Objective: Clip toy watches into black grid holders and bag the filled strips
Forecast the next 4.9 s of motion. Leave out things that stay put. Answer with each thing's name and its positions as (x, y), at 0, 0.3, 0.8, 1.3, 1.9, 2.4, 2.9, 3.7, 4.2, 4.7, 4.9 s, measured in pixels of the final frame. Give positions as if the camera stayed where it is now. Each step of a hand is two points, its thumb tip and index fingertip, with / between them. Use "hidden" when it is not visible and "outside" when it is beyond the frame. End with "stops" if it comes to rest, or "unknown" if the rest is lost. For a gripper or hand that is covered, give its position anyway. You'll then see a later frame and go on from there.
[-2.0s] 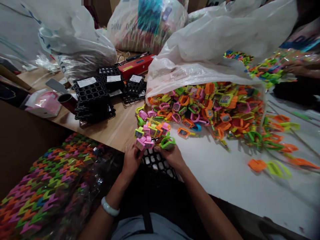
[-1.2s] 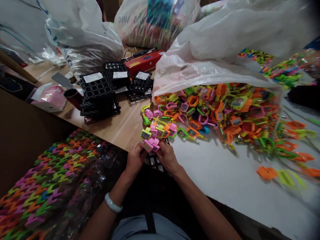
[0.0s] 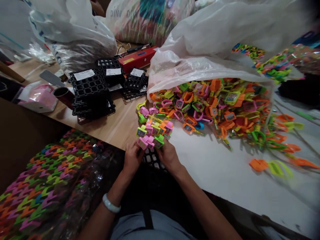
black grid holder with toy watches: (154, 153) (153, 153) (158, 153) (158, 153) (157, 154) (155, 154) (158, 156) (157, 154) (148, 160) (149, 160) (150, 158)
green toy watch: (159, 141) (158, 140) (157, 137) (157, 137) (158, 138) (157, 139) (156, 139) (157, 138) (143, 151) (145, 153) (146, 149)
orange toy watch: (189, 128) (189, 128) (191, 129) (197, 128) (172, 136) (166, 140) (166, 138) (167, 137) (153, 150) (155, 150) (156, 146)
orange toy watch: (223, 133) (223, 133) (223, 133) (223, 133) (223, 133) (223, 133) (228, 148) (177, 140) (165, 151) (165, 148) (167, 145)
yellow toy watch: hidden hidden hidden hidden hidden hidden hidden hidden (142, 113) (153, 114) (176, 122)
orange toy watch: hidden hidden hidden hidden hidden hidden hidden hidden hidden (187, 138) (213, 149)
left hand: (145, 148)/(146, 143) (145, 147)/(146, 143) (146, 146)/(147, 143) (145, 146)/(147, 143) (145, 147)/(146, 143) (146, 147)/(146, 143) (146, 146)/(146, 142) (146, 146)/(146, 143) (132, 160)/(133, 158) (134, 159)/(136, 157) (135, 156)/(136, 153)
right hand: (157, 146)/(154, 141) (157, 145)/(154, 139) (194, 133)/(195, 131) (186, 137)/(187, 137) (164, 141)/(165, 139) (162, 145)/(160, 140) (223, 151)/(229, 154) (167, 143)/(164, 136) (144, 124)/(140, 115) (156, 124)/(153, 124) (177, 129)/(175, 129)

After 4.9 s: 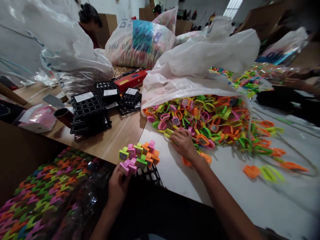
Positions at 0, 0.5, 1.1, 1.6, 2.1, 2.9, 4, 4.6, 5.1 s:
black grid holder with toy watches: (146, 172) (151, 158) (150, 156) (152, 162) (155, 158) (157, 158) (157, 162) (156, 162) (155, 159)
green toy watch: (142, 162) (147, 140) (146, 138) (150, 141) (157, 144) (156, 144) (153, 142) stops
orange toy watch: (149, 159) (152, 136) (151, 134) (156, 138) (163, 141) (162, 141) (160, 139) stops
orange toy watch: (155, 157) (156, 137) (151, 135) (152, 139) (158, 143) (158, 142) (162, 143) (162, 140) (161, 138)
yellow toy watch: (169, 133) (166, 138) (168, 147) (174, 142) (156, 161) (146, 160) (144, 157) (146, 159) (145, 157)
green toy watch: hidden hidden hidden hidden (182, 156) (182, 156) (173, 150) (159, 155) (155, 154)
orange toy watch: (205, 158) (211, 162) stops
left hand: (130, 171)/(131, 167) (137, 152)/(136, 148) (136, 153)/(136, 153) (137, 154)/(139, 152) (142, 157)/(143, 154) (141, 155)/(142, 159) (148, 165)/(144, 160) (145, 164)/(146, 160) (144, 162)/(146, 159)
right hand: (171, 141)/(168, 141) (170, 140)/(166, 135) (173, 153)/(168, 151) (168, 151)/(168, 152) (145, 165)/(143, 163) (144, 163)/(141, 157) (180, 158)/(181, 159) (153, 160)/(152, 158) (153, 162)/(148, 157)

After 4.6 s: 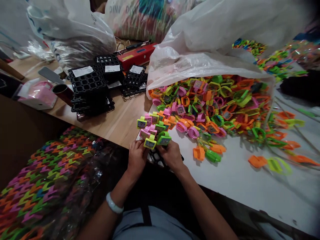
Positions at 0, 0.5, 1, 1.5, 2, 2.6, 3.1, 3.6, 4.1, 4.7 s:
yellow toy watch: (150, 142) (148, 140) (142, 138) (143, 137) (143, 138) (143, 137) (146, 137) (144, 137) stops
green toy watch: (163, 139) (160, 137) (153, 138) (154, 137) (154, 137) (154, 137) (153, 137) (150, 138) (152, 138) (152, 137)
pink toy watch: (181, 127) (181, 127) (179, 132) (189, 122) (169, 132) (164, 134) (164, 136) (165, 134) (167, 136) (158, 133)
left hand: (148, 146)/(150, 143) (147, 144)/(149, 141) (144, 143)/(146, 139) (144, 144)/(145, 139) (145, 144)/(146, 139) (158, 144)/(138, 130) (156, 140)/(145, 129) (154, 140)/(145, 129) (147, 147)/(136, 138) (146, 141)/(142, 126)
right hand: (157, 143)/(156, 142) (157, 145)/(152, 140) (179, 138)/(176, 133) (180, 126)/(178, 124) (157, 140)/(154, 138) (157, 141)/(153, 139) (156, 140)/(153, 141) (155, 140)/(153, 138) (157, 140)/(155, 138) (155, 140)/(150, 135)

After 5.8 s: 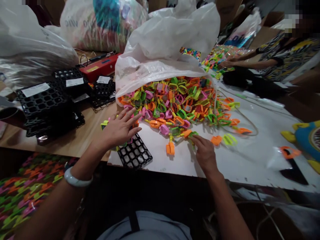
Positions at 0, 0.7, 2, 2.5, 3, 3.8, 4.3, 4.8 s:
black grid holder with toy watches: (133, 148) (131, 148) (132, 149) (133, 149) (132, 150) (132, 152) (130, 154) (127, 150)
orange toy watch: (170, 148) (154, 133) (136, 133) hidden hidden hidden hidden hidden
pink toy watch: (165, 129) (165, 129) (164, 123) (146, 124) (141, 131) hidden hidden hidden
green toy watch: hidden hidden hidden hidden hidden (152, 138) (144, 145) (150, 148)
left hand: (140, 127)/(141, 114) (138, 128)/(141, 114) (138, 125)/(140, 113) (137, 124)/(139, 113) (144, 123)/(143, 115) (146, 145)/(149, 123) (144, 153)/(145, 136) (133, 138)/(135, 120)
right hand: (199, 145)/(188, 137) (143, 138)/(143, 137) (164, 130)/(165, 132) (138, 134)/(139, 129) (142, 136)/(139, 132) (148, 153)/(148, 153) (142, 164)/(144, 166) (134, 158)/(140, 156)

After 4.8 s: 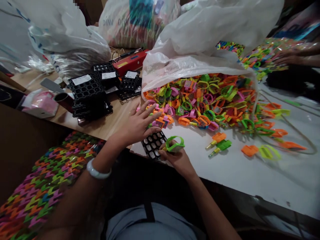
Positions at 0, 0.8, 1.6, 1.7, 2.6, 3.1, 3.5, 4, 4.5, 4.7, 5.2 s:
black grid holder with toy watches: (153, 141) (155, 138) (160, 140) (160, 140) (158, 140) (157, 143) (157, 142) (159, 141) (160, 141) (161, 141) (158, 144)
green toy watch: (174, 143) (157, 139) (149, 140) (148, 140) (148, 141) (149, 141) hidden hidden hidden hidden hidden
orange toy watch: (219, 137) (219, 137) (219, 137) (220, 137) (176, 128) (164, 134) (156, 138) (155, 139) (158, 139) stops
green toy watch: (224, 145) (224, 145) (224, 145) (224, 145) (224, 145) (224, 145) (224, 145) (224, 145) (224, 142) (218, 133) (168, 134)
left hand: (160, 130)/(163, 113) (159, 124)/(163, 115) (164, 126)/(166, 115) (164, 126)/(166, 115) (164, 125)/(166, 116) (163, 124)/(166, 115) (162, 122)/(165, 116) (163, 129)/(165, 116) (167, 126)/(167, 113) (172, 124)/(169, 110) (169, 122)/(168, 112)
right hand: (158, 149)/(162, 149) (146, 143)/(147, 140) (194, 138)/(193, 138) (207, 139)/(214, 144) (175, 140)/(179, 142) (155, 141)/(154, 141) (153, 142)/(151, 138) (152, 142)/(149, 137) (211, 145)/(221, 150) (201, 141)/(204, 144) (161, 141)/(158, 139)

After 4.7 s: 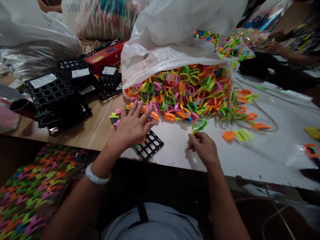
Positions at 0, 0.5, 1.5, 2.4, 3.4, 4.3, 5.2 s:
green toy watch: (199, 125) (153, 133) (146, 138) hidden hidden hidden hidden
orange toy watch: (170, 116) (170, 116) (155, 123) (151, 129) (147, 132) hidden hidden
pink toy watch: hidden hidden hidden (168, 116) (168, 118) (168, 118) (166, 124)
pink toy watch: hidden hidden hidden hidden (156, 113) (151, 131) hidden
right hand: (186, 134)/(189, 137) (147, 140)/(144, 139) (148, 135)/(147, 131) (167, 120)/(165, 117) (163, 108)/(161, 110) (148, 135)/(144, 130) (167, 135)/(171, 134)

